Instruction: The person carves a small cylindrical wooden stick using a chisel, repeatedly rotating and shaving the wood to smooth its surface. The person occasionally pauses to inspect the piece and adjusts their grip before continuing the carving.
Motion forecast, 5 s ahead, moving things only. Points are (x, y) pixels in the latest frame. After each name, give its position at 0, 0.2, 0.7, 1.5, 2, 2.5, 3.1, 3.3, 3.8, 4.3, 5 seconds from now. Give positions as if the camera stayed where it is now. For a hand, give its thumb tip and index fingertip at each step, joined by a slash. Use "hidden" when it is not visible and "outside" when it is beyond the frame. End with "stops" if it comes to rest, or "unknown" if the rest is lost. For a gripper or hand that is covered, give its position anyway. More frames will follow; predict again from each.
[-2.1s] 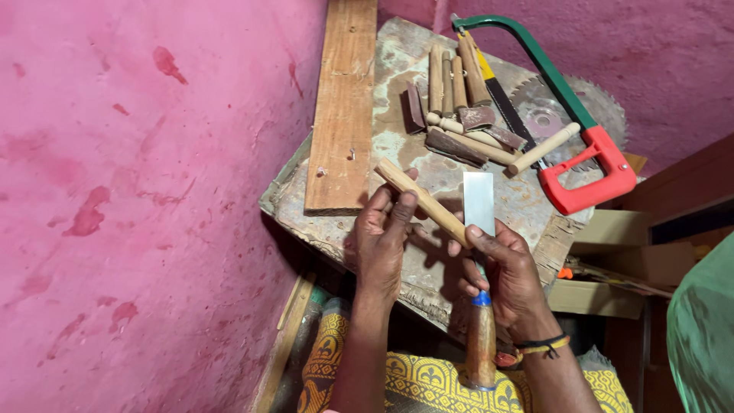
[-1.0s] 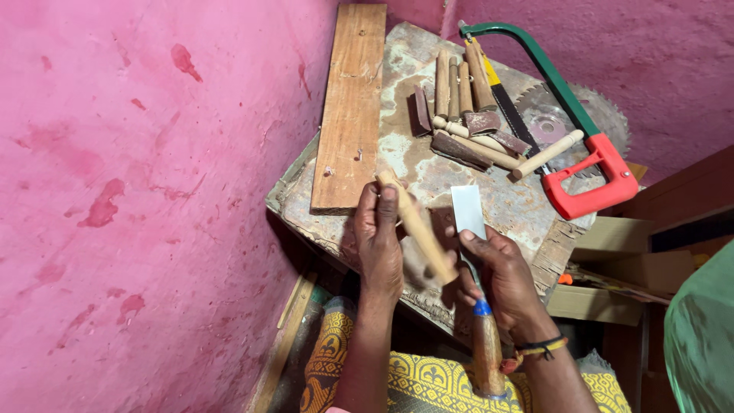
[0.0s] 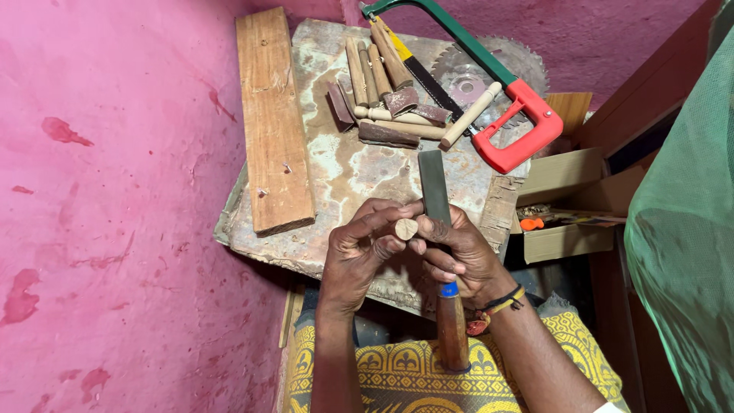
small cylindrical wooden stick: (406, 228) (408, 228) (408, 229) (366, 225) (350, 235) (325, 232) (353, 230) (366, 234) (352, 230) (360, 232) (371, 236)
chisel with wooden handle and blue collar: (445, 264) (446, 263) (445, 264) (440, 263) (428, 265) (379, 271) (393, 257) (398, 247) (394, 251) (395, 257) (404, 255)
left hand: (400, 246)/(406, 213) (404, 241)/(408, 212) (417, 254)/(417, 228) (326, 201)/(338, 175) (321, 197)/(338, 172) (289, 197)/(297, 168) (321, 192)/(326, 167) (341, 200)/(345, 178) (318, 193)/(327, 166) (332, 192)/(340, 171) (343, 199)/(349, 177)
right hand: (427, 220)/(409, 214) (429, 218)/(413, 213) (421, 208)/(394, 187) (428, 199)/(401, 181) (425, 204)/(397, 176) (351, 271)/(347, 235) (369, 253)/(366, 217) (374, 238)/(372, 205) (370, 245)/(366, 210) (368, 253)/(366, 218) (376, 246)/(377, 214)

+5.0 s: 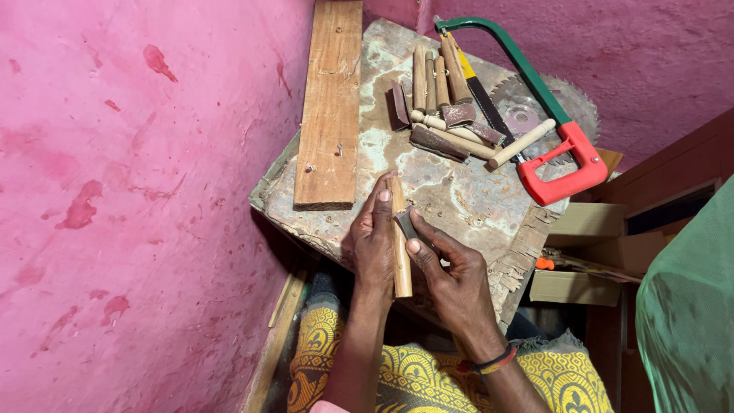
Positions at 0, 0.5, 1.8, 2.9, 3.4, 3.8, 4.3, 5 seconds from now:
small cylindrical wooden stick: (400, 236) (404, 239) (355, 209) (359, 206) (441, 193) (423, 208) (358, 196) (340, 192)
chisel with wooden handle and blue collar: (434, 260) (439, 261) (402, 285) (458, 305) (472, 284) (454, 291) (429, 293) (400, 287)
left hand: (383, 194)/(390, 176) (386, 196)/(393, 179) (339, 177)/(335, 154) (336, 179)/(309, 157) (436, 225)/(419, 208) (421, 206)/(417, 220) (339, 180)/(368, 164) (322, 181)/(320, 165)
right hand: (409, 245)/(414, 216) (413, 244)/(417, 215) (380, 269)/(377, 235) (441, 242)/(434, 211) (489, 217)/(482, 188) (455, 224)/(445, 194) (408, 253)/(400, 217) (379, 275)/(375, 243)

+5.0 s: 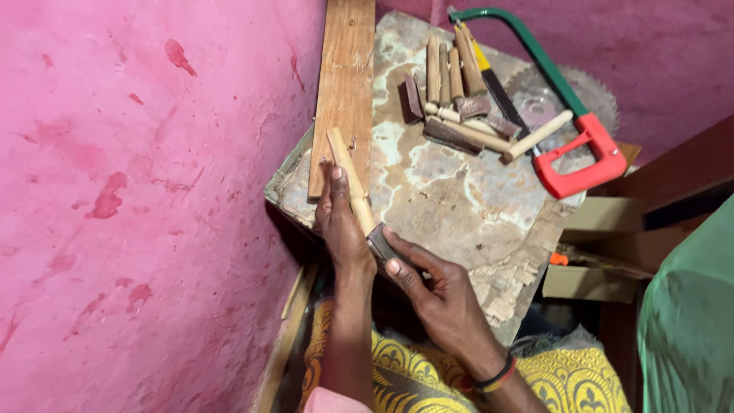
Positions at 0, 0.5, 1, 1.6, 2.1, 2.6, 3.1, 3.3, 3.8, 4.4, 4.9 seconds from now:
small cylindrical wooden stick: (353, 185) (369, 187) (436, 216) (427, 220) (418, 190) (442, 183) (459, 180) (462, 180) (434, 185) (365, 233) (401, 246)
chisel with wooden handle and blue collar: (413, 279) (422, 277) (442, 254) (456, 282) (464, 296) (475, 285) (483, 283) (484, 283) (472, 286) (503, 230) (478, 265)
wooden plank with nails: (345, 93) (345, 93) (345, 93) (345, 93) (345, 93) (345, 94) (372, 96) (373, 94) (376, 103) stops
left hand: (336, 174)/(333, 158) (354, 175)/(360, 157) (393, 192)/(404, 180) (417, 211)/(432, 217) (421, 190)/(431, 202) (375, 197)/(327, 151) (408, 204)/(376, 164) (414, 201)/(381, 161) (433, 203)/(416, 186) (359, 243)/(387, 244) (398, 245)/(419, 246)
right hand: (392, 267)/(389, 235) (398, 264)/(398, 233) (424, 233)/(425, 202) (440, 233)/(431, 206) (437, 234)/(432, 217) (466, 216)/(452, 232) (480, 212)/(463, 226) (482, 213)/(465, 225) (449, 225)/(459, 239) (496, 141)/(463, 144) (466, 306)/(462, 267)

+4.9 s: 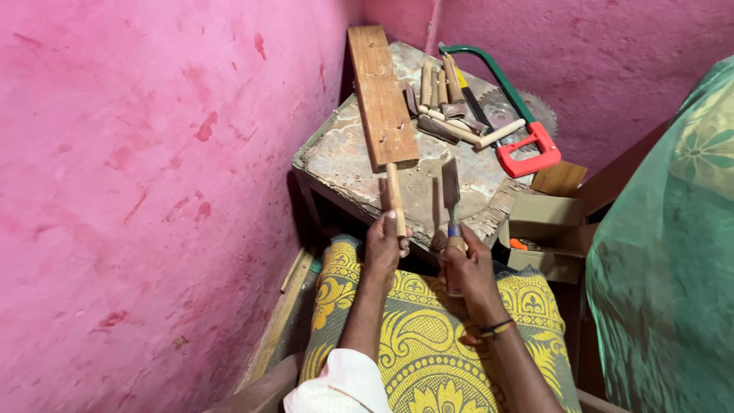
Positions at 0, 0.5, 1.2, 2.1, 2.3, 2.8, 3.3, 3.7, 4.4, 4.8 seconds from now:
chisel with wooden handle and blue collar: (453, 221) (428, 244) (433, 251) (425, 285) (428, 287) (428, 285) (427, 283) (426, 280) (428, 285) (426, 268)
left hand: (394, 204)/(409, 208) (390, 203)/(396, 212) (411, 231)/(391, 205) (403, 225)/(397, 204) (404, 225)/(399, 205) (405, 225)/(395, 205) (397, 229)/(392, 206) (398, 224)/(397, 205) (398, 228)/(394, 212) (405, 225)/(399, 205)
right hand: (444, 250)/(441, 225) (423, 285)/(438, 246) (435, 273)/(441, 255) (428, 321)/(435, 297) (429, 316)/(435, 293) (430, 310)/(434, 287) (430, 317)/(436, 291) (428, 313)/(434, 290) (428, 309)/(433, 285) (430, 307)/(437, 286)

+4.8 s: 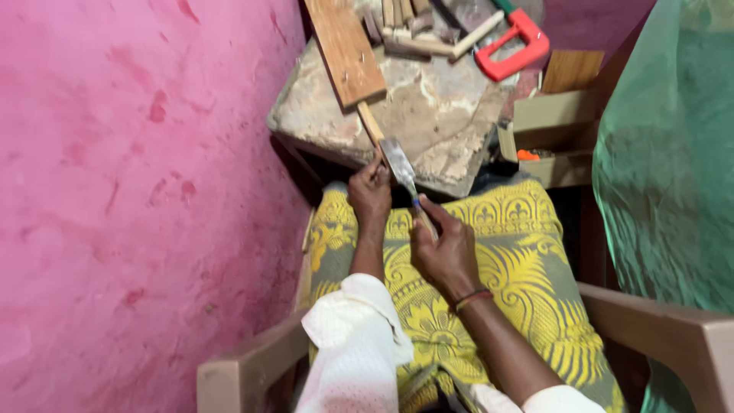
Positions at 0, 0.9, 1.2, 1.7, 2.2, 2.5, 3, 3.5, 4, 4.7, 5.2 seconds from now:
small cylindrical wooden stick: (374, 132) (374, 130) (374, 131) (375, 130) (373, 127) (368, 128) (374, 135) (366, 139) (358, 137) (358, 99) (361, 98)
chisel with wooden handle and blue collar: (414, 195) (418, 201) (417, 208) (416, 201) (416, 196) (419, 193) (433, 140) (448, 116) (440, 116) (436, 120) (412, 134)
left hand: (390, 159)/(380, 139) (386, 153)/(378, 134) (383, 156)/(380, 145) (389, 154)/(379, 139) (389, 156)/(381, 142) (361, 144)/(357, 129) (408, 146)/(376, 122) (370, 156)/(352, 138) (360, 143)/(359, 140) (363, 114)/(346, 99) (360, 113)/(353, 104)
right hand: (422, 231)/(429, 211) (425, 231)/(429, 210) (423, 230)/(426, 210) (424, 231)/(427, 208) (423, 223)/(428, 200) (428, 225)/(433, 203) (438, 170)/(443, 152) (444, 146)/(449, 144) (439, 143)/(443, 144) (437, 150)/(441, 146) (424, 163)/(427, 139)

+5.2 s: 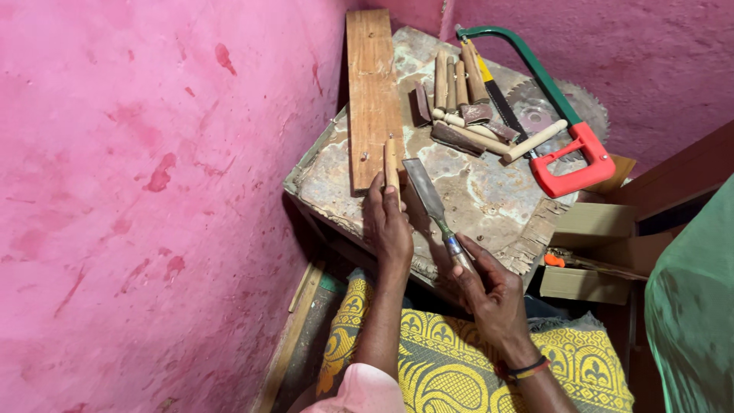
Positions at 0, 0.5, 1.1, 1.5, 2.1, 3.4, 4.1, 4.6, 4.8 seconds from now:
chisel with wooden handle and blue collar: (445, 231) (438, 224) (432, 221) (432, 223) (438, 216) (433, 208) (445, 255) (440, 280) (439, 256)
left hand: (389, 192)/(382, 177) (408, 212)/(385, 178) (401, 208)/(381, 181) (413, 202)/(390, 173) (405, 189)/(386, 168) (403, 218)/(395, 197) stops
right hand: (455, 269)/(461, 238) (449, 252)/(452, 229) (440, 248)/(442, 226) (441, 250)/(442, 230) (447, 249)/(451, 226) (441, 239)/(446, 215) (455, 293)/(460, 268) (449, 312)/(455, 285) (449, 297)/(456, 273)

